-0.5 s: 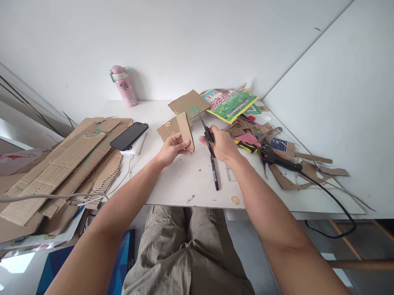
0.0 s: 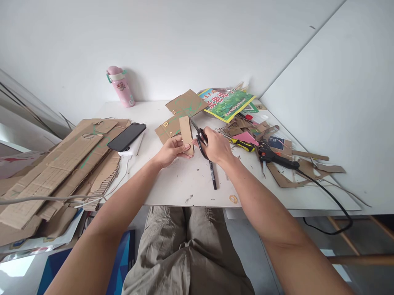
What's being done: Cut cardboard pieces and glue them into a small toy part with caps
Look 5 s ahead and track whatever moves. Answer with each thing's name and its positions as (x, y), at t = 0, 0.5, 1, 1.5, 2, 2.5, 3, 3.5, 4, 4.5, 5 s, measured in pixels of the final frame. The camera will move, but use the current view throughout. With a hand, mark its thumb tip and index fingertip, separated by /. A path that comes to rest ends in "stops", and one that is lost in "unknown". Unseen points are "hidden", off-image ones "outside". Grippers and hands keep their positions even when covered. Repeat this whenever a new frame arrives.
black-handled scissors: (199, 134) (198, 135) (194, 137) (202, 136) (201, 143) (198, 139) (194, 134) stops
small cardboard strip: (187, 135) (186, 136) (185, 137) (187, 138) (186, 136) (190, 141) (187, 138) (193, 142) stops
left hand: (192, 146)/(192, 145) (193, 147)/(192, 145) (194, 149)/(187, 151) (193, 148)/(187, 150) (196, 143)/(186, 148) (191, 134)/(183, 143) (189, 143)/(186, 144) (190, 136)/(184, 140) (190, 142)/(183, 140) stops
right hand: (190, 140)/(197, 140) (187, 140)/(197, 143) (180, 138)/(195, 149) (184, 134)/(203, 145) (196, 137)/(198, 139) (184, 137)/(186, 141) (187, 134)/(187, 135) (190, 136)/(193, 138) (189, 142)/(190, 139) (191, 144)/(191, 139) (190, 143)/(194, 138)

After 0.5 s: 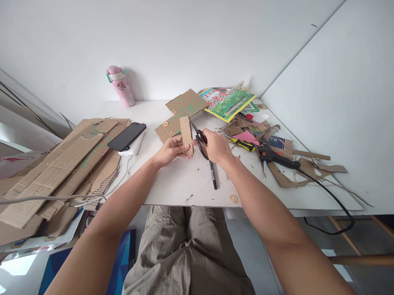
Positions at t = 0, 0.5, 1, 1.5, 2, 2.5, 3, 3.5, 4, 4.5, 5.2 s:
black-handled scissors: (198, 134) (194, 137) (202, 136) (202, 142) (198, 138) (194, 134) stops
small cardboard strip: (187, 135) (185, 137) (187, 138) (186, 136) (190, 140) (187, 138) (193, 142) (191, 145) stops
left hand: (193, 146)/(192, 145) (194, 148)/(187, 150) (193, 147)/(187, 150) (196, 143)/(186, 147) (191, 134)/(183, 143) (189, 143)/(186, 144) (190, 135)/(184, 140) (191, 142)/(183, 140) stops
right hand: (187, 140)/(197, 142) (180, 137)/(196, 148) (184, 133)/(203, 145) (196, 136)/(199, 138) (184, 136)/(186, 140) (187, 133)/(187, 135) (190, 136)/(193, 137) (190, 141)/(190, 138) (191, 143)/(191, 139) (190, 142)/(194, 138) (190, 143)/(198, 142)

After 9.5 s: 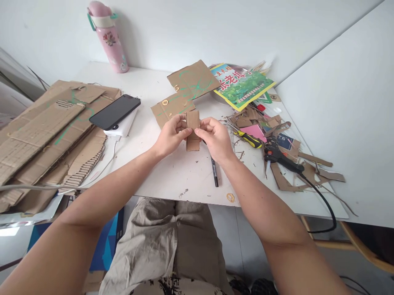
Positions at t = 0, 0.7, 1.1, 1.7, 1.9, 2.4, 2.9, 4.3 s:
small cardboard strip: (193, 129) (193, 131) (193, 134) (197, 135) (195, 138) (197, 133) (194, 138) (194, 135)
left hand: (192, 130)/(189, 123) (192, 131)/(187, 129) (192, 132)/(185, 130) (194, 119)/(196, 128) (200, 118)/(203, 134) (206, 130)/(201, 134) (209, 144)/(195, 129) (212, 144)/(195, 146)
right hand: (188, 129)/(196, 128) (190, 131)/(199, 129) (190, 132)/(200, 132) (197, 128)/(205, 132) (196, 131)/(200, 134) (187, 127)/(197, 129) (185, 129)/(195, 134) (201, 120)/(200, 142)

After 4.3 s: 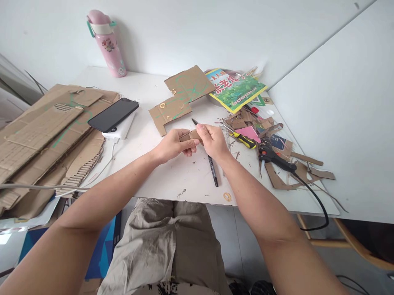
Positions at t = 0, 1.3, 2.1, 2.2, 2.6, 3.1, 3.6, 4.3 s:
black-handled scissors: (195, 121) (195, 121) (199, 124) (196, 127) (189, 131) stops
small cardboard strip: (191, 136) (183, 128) (181, 124) (180, 123) (180, 127) (180, 129) (179, 128) (177, 128)
left hand: (208, 145)/(192, 147) (187, 117)/(172, 126) (183, 116)/(169, 123) (181, 114)/(168, 123) (182, 113)/(168, 122) (184, 114)/(168, 124) (183, 113)/(164, 124) (184, 115)/(173, 122)
right hand: (197, 121)/(197, 143) (198, 124)/(206, 128) (190, 135)/(200, 134) (181, 137)/(196, 137) (177, 145)/(193, 143) (177, 143)/(190, 144) (176, 141)/(186, 143) (180, 141)/(186, 144)

